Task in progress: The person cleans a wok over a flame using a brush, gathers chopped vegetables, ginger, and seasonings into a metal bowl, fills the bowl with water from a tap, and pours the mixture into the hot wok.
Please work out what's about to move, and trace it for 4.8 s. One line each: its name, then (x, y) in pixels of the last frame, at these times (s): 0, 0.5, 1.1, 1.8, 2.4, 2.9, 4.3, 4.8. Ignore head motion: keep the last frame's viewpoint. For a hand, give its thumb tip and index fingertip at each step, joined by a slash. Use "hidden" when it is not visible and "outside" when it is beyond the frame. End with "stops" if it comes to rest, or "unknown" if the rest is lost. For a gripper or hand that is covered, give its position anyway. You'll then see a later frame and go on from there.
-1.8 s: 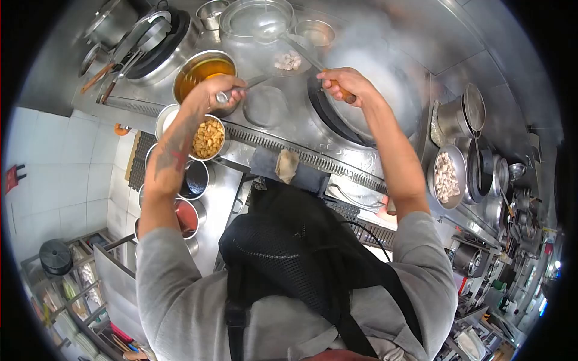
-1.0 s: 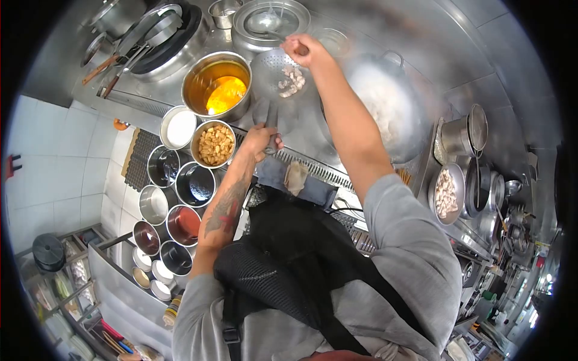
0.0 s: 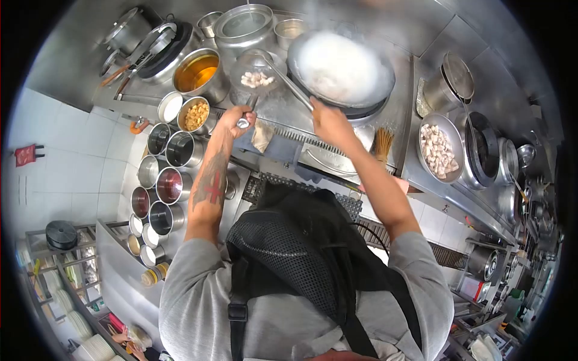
perforated metal skimmer: (256, 77) (289, 40) (416, 72) (248, 90) stops
long steel ladle with wooden handle: (284, 79) (400, 99) (454, 186) (426, 136) (417, 172) (418, 169) (400, 173) (397, 170)
beige folded cloth: (262, 136) (262, 136) (262, 136) (262, 136) (316, 123) (349, 203) (295, 90) (276, 70)
left hand: (250, 104)/(250, 107) (267, 107)/(268, 98) (384, 135)/(381, 119) (230, 130)/(224, 130) (320, 116)/(327, 119) (354, 207)/(353, 196) (304, 86)/(303, 90) (285, 69)/(285, 73)
right hand: (318, 116)/(315, 101) (381, 162)/(386, 156) (428, 226)/(437, 222) (398, 193)/(399, 194) (391, 225)/(390, 227) (396, 223)/(396, 227) (367, 222)/(367, 225) (366, 214)/(365, 219)

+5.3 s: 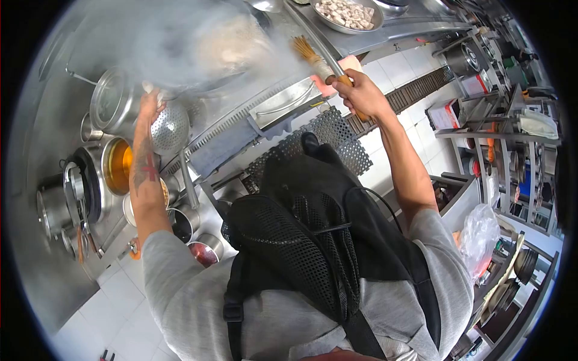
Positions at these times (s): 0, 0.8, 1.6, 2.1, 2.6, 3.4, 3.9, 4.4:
long steel ladle with wooden handle: (312, 34) (281, 43) outside (130, 48) (97, 114) (95, 104) (99, 54) (100, 103)
large black wok: (203, 45) (196, 53) (218, 37) (207, 38) stops
beige folded cloth: (152, 91) (136, 90) (227, 68) (185, 161) (195, 221) (183, 227) (197, 227) (216, 252)
left hand: (158, 85)/(161, 88) (145, 91)/(138, 85) (224, 59)/(226, 58) (186, 155)/(188, 147) (192, 217)/(189, 211) (181, 223)/(180, 216) (193, 221)/(193, 216) (212, 248)/(210, 242)
right hand: (336, 81)/(338, 83) (306, 86)/(313, 84) (357, 24)/(354, 26) (185, 43)/(194, 45) (103, 104)/(99, 104) (112, 89)/(113, 93) (114, 60)/(116, 67) (107, 93)/(108, 91)

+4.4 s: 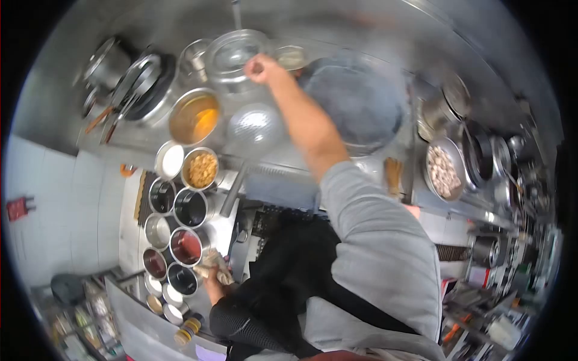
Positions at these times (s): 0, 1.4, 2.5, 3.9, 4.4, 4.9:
long steel ladle with wooden handle: (238, 61) (325, 57) (417, 105) (405, 200) stops
beige folded cloth: (213, 264) (259, 193) (294, 210) (346, 160) (344, 149) (339, 147)
bamboo wok brush: (393, 177) (393, 177) (393, 177) (393, 135) (340, 85) (328, 114)
left hand: (216, 262)/(215, 253) (266, 187)/(267, 184) (304, 205)/(303, 200) (347, 145)/(352, 151) (349, 141)/(352, 143) (349, 140)/(352, 142)
right hand: (248, 58)/(251, 58) (337, 90)/(341, 92) (424, 109)/(420, 117) (406, 170)/(407, 147) (355, 101)/(357, 105) (349, 125)/(348, 120)

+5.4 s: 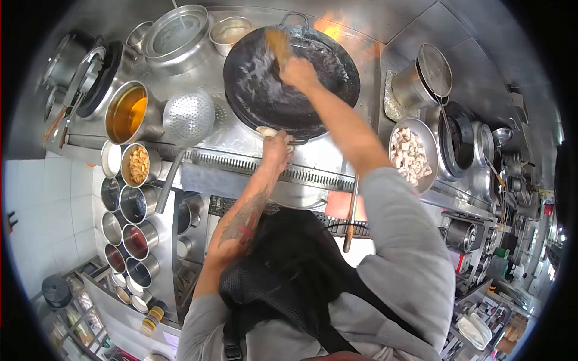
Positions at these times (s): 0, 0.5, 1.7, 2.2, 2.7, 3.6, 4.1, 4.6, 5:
long steel ladle with wooden handle: (354, 194) (354, 194) (354, 194) (354, 194) (354, 194) (348, 115) (158, 47) (185, 8) (170, 41)
large black wok: (291, 81) (286, 80) (266, 72) (281, 67) (262, 77) (292, 79) stops
beige folded cloth: (273, 134) (257, 126) (202, 104) (213, 93) (188, 112) (240, 158) (137, 194) (130, 198) (133, 201)
bamboo wok brush: (279, 48) (269, 58) (333, 113) (256, 115) (338, 124) (341, 165) stops
left hand: (283, 127)/(287, 130) (269, 123)/(273, 125) (217, 107)/(215, 109) (229, 113)/(223, 106) (203, 124)/(202, 121) (250, 151)/(252, 147) (147, 198)/(142, 182) (137, 194)/(138, 186) (140, 197)/(141, 189)
right hand: (282, 71)/(287, 70) (283, 81)/(284, 77) (343, 145)/(346, 138) (279, 171)/(283, 159) (344, 172)/(347, 165) (331, 187)/(334, 188) (173, 52)/(176, 53) (180, 25)/(173, 30) (178, 45)/(178, 48)

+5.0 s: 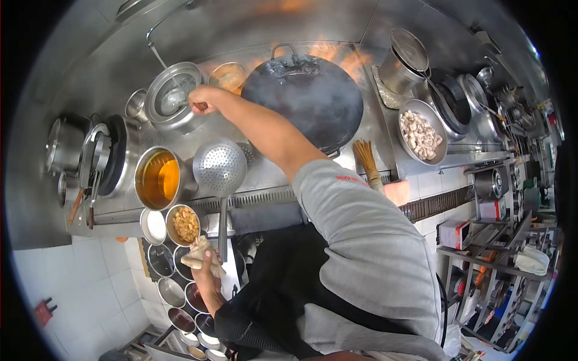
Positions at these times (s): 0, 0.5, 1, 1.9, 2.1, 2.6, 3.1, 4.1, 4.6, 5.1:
long steel ladle with wooden handle: (183, 100) (206, 64) (166, 115) (405, 122) (395, 135) (293, 105) (167, 110) (383, 117) (387, 171) (391, 182)
beige folded cloth: (201, 255) (207, 259) (194, 274) (301, 244) (310, 234) (281, 229) (206, 261) (348, 184) (376, 157) (320, 161)
left hand: (209, 249)/(205, 243) (212, 254)/(209, 248) (197, 269)/(197, 262) (310, 240)/(307, 231) (315, 234)/(315, 222) (285, 232)/(289, 218) (213, 261)/(205, 247) (355, 182)/(356, 171) (372, 145)/(383, 150) (311, 145)/(323, 151)
right hand: (193, 102)/(194, 105) (216, 85)/(215, 91) (178, 115)/(180, 115) (435, 150)/(436, 154) (429, 180)/(428, 172) (314, 145)/(315, 145) (178, 110)/(176, 112) (398, 169)/(397, 159) (402, 232)/(398, 231) (393, 217)/(402, 209)

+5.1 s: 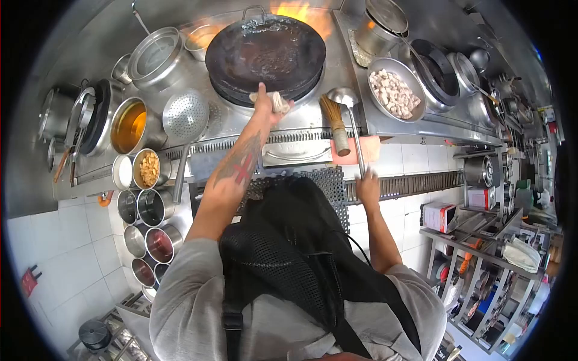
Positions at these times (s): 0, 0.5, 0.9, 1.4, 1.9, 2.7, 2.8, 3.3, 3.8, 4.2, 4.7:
beige folded cloth: (273, 101) (260, 98) (207, 79) (207, 80) (209, 84) (216, 87) (218, 88) (227, 93) (250, 97) stops
bamboo wok brush: (336, 125) (343, 80) (302, 47) (224, 69) (265, 21) (252, 27) (240, 56) (259, 64) (283, 40) (274, 46) (283, 74)
left hand: (262, 84)/(277, 93) (261, 89)/(261, 91) (213, 74)/(215, 76) (212, 75)/(212, 78) (216, 80)/(217, 84) (223, 82)/(224, 85) (227, 82)/(227, 85) (232, 90)/(226, 92) (255, 89)/(258, 92) stops
right hand: (356, 169)/(367, 162) (354, 103)/(352, 91) (319, 54)/(312, 43) (242, 70)/(239, 59) (275, 35)/(278, 26) (253, 46)/(260, 46) (254, 61)/(260, 60) (267, 64)/(266, 56) (290, 51)/(288, 49) (278, 60)/(274, 57) (299, 70)/(284, 65)

